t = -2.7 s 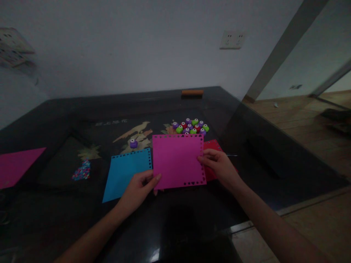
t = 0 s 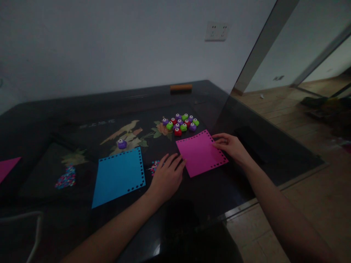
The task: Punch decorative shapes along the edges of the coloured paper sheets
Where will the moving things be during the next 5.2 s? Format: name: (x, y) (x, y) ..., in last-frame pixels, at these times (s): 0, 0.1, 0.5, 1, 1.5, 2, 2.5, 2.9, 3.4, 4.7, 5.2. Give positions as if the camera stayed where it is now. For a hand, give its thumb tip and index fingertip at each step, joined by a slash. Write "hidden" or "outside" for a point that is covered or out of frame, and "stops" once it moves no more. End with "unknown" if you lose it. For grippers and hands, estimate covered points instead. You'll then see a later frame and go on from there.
blue paper sheet with punched edges: (119, 175) (119, 175) (119, 175) (119, 175) (119, 175) (119, 175) (119, 175) (121, 174) (120, 175) (117, 150) (153, 123)
left hand: (181, 171)/(188, 162) (181, 171)/(188, 162) (181, 171)/(188, 162) (180, 170)/(187, 161) (134, 156)/(138, 148) (103, 159)/(109, 155) (110, 164)/(109, 155) (109, 169)/(109, 156) (106, 165)/(105, 161) (107, 156)/(113, 153) (108, 138)/(112, 137)
right hand: (212, 145)/(212, 138) (213, 145)/(213, 137) (214, 146)/(214, 139) (214, 146)/(213, 142) (213, 146)/(213, 141) (213, 140)/(213, 137) (140, 159)/(138, 149) (137, 161)/(133, 150) (138, 161)/(133, 148) (133, 154)/(135, 152) (160, 134)/(163, 135)

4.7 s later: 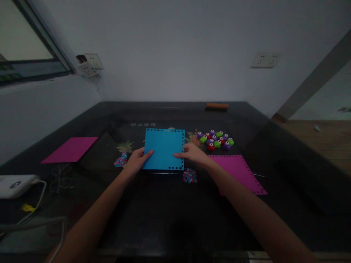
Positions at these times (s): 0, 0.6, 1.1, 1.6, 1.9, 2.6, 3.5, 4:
blue paper sheet with punched edges: (165, 149) (195, 134) (194, 136) (196, 135) (199, 134) (206, 138) (199, 141) (199, 142)
small purple craft punch: (162, 145) (162, 145) (162, 146) (173, 149) (182, 155) (186, 163) stops
left hand: (156, 151)/(157, 151) (155, 137)/(156, 137) (165, 149)/(164, 144) (177, 154)/(176, 146) (183, 154)/(183, 151) (188, 167)/(186, 160) (187, 164)/(185, 161) (187, 161)/(186, 161)
right hand: (174, 156)/(175, 155) (198, 144)/(200, 146) (196, 149)/(197, 145) (196, 148)/(198, 147) (200, 148)/(201, 148) (204, 154)/(203, 154) (200, 157)/(199, 158) (199, 158)/(198, 158)

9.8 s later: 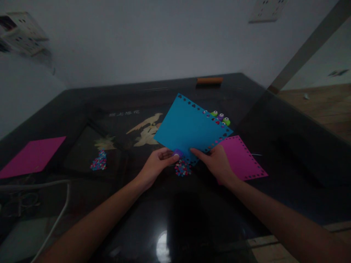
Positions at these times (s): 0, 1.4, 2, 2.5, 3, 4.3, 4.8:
blue paper sheet with punched edges: (190, 129) (195, 125) (194, 124) (194, 124) (195, 124) (192, 160) (248, 137)
small purple craft punch: (178, 155) (175, 168) (169, 160) (170, 157) (175, 162) hidden (189, 127)
left hand: (179, 156)/(180, 152) (176, 171)/(183, 165) (171, 157)/(178, 158) (175, 157)/(178, 156) (177, 168)/(179, 162) (173, 143)/(172, 147) (193, 131)/(193, 126)
right hand: (192, 148)/(191, 148) (195, 146)/(196, 149) (195, 145)/(199, 151) (195, 145)/(198, 149) (195, 145)/(200, 151) (210, 149)/(205, 145) (268, 133)/(262, 132)

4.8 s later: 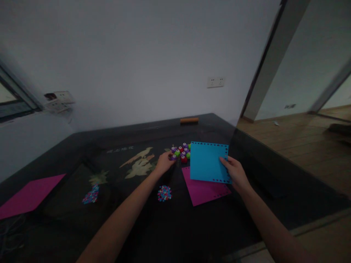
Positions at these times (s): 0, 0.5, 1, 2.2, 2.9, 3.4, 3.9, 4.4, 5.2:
blue paper sheet with punched edges: (209, 161) (210, 162) (211, 162) (214, 161) (207, 172) (205, 179) (204, 179) stops
left hand: (174, 160)/(175, 156) (176, 161)/(176, 156) (178, 159)/(179, 155) (185, 161)/(180, 149) (179, 162)/(181, 156) (186, 187)/(187, 176) (189, 193)/(188, 177) stops
right hand: (219, 158)/(218, 157) (219, 158)/(220, 156) (220, 158)/(220, 156) (223, 157)/(224, 155) (214, 164)/(215, 161) (211, 169)/(212, 165) (209, 171)/(210, 166) (211, 170)/(212, 165) (215, 171)/(212, 167)

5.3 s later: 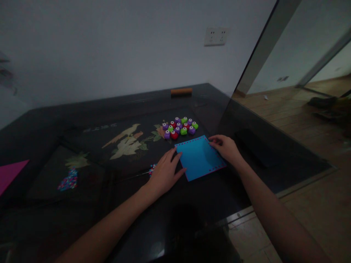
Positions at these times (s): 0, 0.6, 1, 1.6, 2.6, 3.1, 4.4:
left hand: (185, 168)/(183, 153) (189, 170)/(181, 149) (189, 169)/(180, 149) (182, 171)/(186, 152) (183, 171)/(186, 155) (182, 171)/(186, 155) (186, 161)/(184, 149)
right hand: (211, 143)/(209, 140) (199, 149)/(199, 139) (199, 149)/(199, 139) (201, 148)/(200, 138) (201, 149)/(200, 140) (201, 148)/(199, 140) (208, 139)/(207, 134)

